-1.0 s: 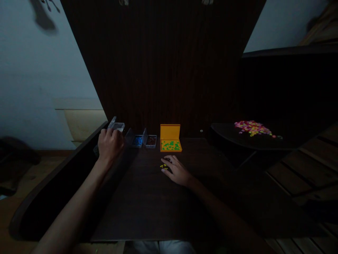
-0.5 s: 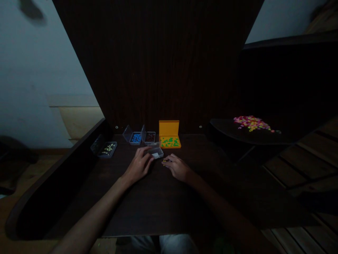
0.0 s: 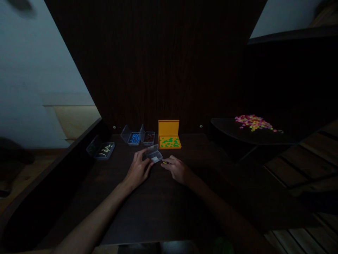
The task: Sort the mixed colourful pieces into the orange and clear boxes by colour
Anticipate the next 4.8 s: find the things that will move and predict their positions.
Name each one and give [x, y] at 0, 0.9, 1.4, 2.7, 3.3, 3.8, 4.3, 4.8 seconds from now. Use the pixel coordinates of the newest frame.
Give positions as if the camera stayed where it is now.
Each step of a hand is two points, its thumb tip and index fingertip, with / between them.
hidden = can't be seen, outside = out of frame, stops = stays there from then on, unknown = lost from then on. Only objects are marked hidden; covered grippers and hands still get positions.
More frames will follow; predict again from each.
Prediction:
small clear box with white label: [155, 155] [154, 156] [156, 158] [161, 162] [161, 161] [159, 159] [160, 160] [164, 164]
left hand: [152, 163]/[152, 163] [152, 162]/[153, 158] [154, 163]/[155, 154] [160, 168]/[162, 156] [159, 167]/[160, 156] [157, 166]/[158, 155] [159, 167]/[160, 156] [162, 171]/[164, 159]
right hand: [168, 167]/[160, 167] [169, 167]/[164, 171] [170, 167]/[164, 171] [169, 160]/[165, 164] [172, 163]/[168, 163] [169, 170]/[165, 169] [172, 163]/[169, 167] [171, 162]/[162, 162]

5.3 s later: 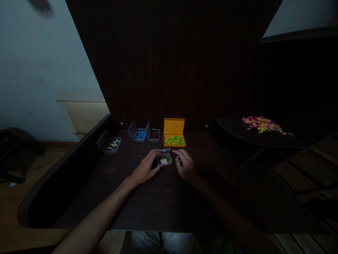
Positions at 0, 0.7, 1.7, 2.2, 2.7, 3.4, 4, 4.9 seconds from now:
small clear box with white label: [165, 159] [155, 154] [140, 148] [141, 148] [142, 148] [139, 149] stops
bunch of small yellow pieces: [166, 161] [156, 156] [141, 150] hidden hidden hidden hidden hidden
orange box with green pieces: [174, 138] [174, 138] [174, 138] [174, 138] [174, 138] [174, 138] [172, 143] [174, 153]
left hand: [161, 165]/[163, 157] [150, 158]/[149, 155] [136, 151]/[133, 136] [140, 152]/[143, 147] [138, 154]/[143, 147] [167, 148]/[169, 144] [163, 152]/[164, 153] [163, 159]/[154, 138]
right hand: [178, 159]/[170, 151] [177, 163]/[170, 155] [188, 143]/[188, 140] [187, 145]/[187, 142] [187, 141]/[186, 139] [184, 130]/[183, 130] [181, 133]/[180, 134] [184, 147]/[182, 144]

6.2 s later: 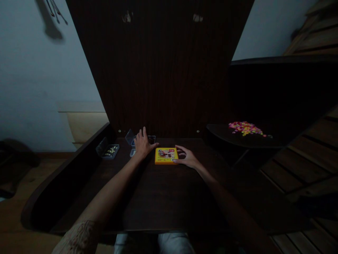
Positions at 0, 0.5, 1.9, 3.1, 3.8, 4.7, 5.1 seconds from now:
clear box with dark red pieces: [151, 140] [151, 139] [166, 153] [167, 154] [169, 154] [166, 152] [166, 152]
left hand: [157, 143]/[144, 127] [155, 145]/[146, 128] [160, 159]/[164, 146] [166, 158]/[169, 150] [165, 159]/[169, 151] [136, 140]/[125, 131] [142, 144]/[132, 137]
right hand: [174, 161]/[174, 146] [174, 161]/[175, 145] [173, 159]/[173, 144] [172, 157]/[166, 153] [171, 158]/[168, 148] [171, 157]/[172, 144] [171, 157]/[173, 144]

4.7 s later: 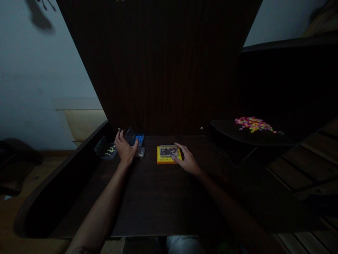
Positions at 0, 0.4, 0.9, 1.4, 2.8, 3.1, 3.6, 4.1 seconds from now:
clear box with blue pieces: [138, 140] [137, 139] [138, 140] [143, 134] [168, 148] stops
left hand: [136, 139]/[124, 130] [142, 143]/[132, 136] [142, 143]/[131, 135] [147, 141]/[134, 125] [165, 156]/[161, 141] [165, 156]/[162, 140] [165, 152]/[164, 143] [166, 150]/[164, 143]
right hand: [174, 157]/[175, 143] [174, 157]/[175, 142] [174, 157]/[175, 142] [174, 157]/[174, 143] [173, 153]/[183, 134] [174, 153]/[177, 137] [175, 154]/[172, 146] [175, 154]/[170, 147]

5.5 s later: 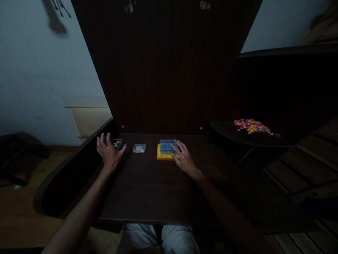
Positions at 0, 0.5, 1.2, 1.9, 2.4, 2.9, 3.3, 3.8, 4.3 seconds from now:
clear box with pale yellow pieces: [115, 145] [115, 145] [120, 139] [171, 140] [169, 143] [168, 143] [168, 142] [169, 142] [170, 144]
left hand: [125, 144]/[109, 133] [119, 149]/[107, 137] [122, 143]/[118, 137] [167, 145]/[171, 137] [165, 147]/[170, 141] [168, 148]/[170, 141] [168, 149]/[171, 142] [168, 149]/[171, 141] [167, 151]/[166, 133]
right hand: [173, 153]/[170, 144] [173, 154]/[172, 142] [173, 154]/[171, 142] [175, 152]/[179, 138] [173, 152]/[175, 139] [174, 150]/[171, 142] stops

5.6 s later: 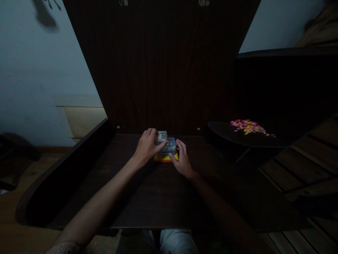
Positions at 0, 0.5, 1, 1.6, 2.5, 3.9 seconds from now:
small clear box with white label: [161, 136] [168, 139] [166, 140] [168, 136] [170, 126] [170, 127]
orange box with green pieces: [166, 157] [166, 157] [166, 157] [167, 152] [169, 141] [168, 140]
clear box with blue pieces: [167, 150] [167, 150] [167, 150] [167, 146] [169, 136] [169, 136]
clear box with pale yellow pieces: [167, 145] [167, 145] [167, 145] [167, 143] [169, 132] [169, 132]
left hand: [165, 141]/[158, 136] [173, 143]/[165, 139] [164, 147]/[158, 135] [161, 156]/[158, 148] [164, 144]/[161, 138] [154, 170]/[155, 158]
right hand: [171, 154]/[176, 140] [171, 153]/[175, 141] [171, 155]/[178, 140] [170, 157]/[176, 137] [172, 145]/[176, 133] [166, 170]/[166, 156]

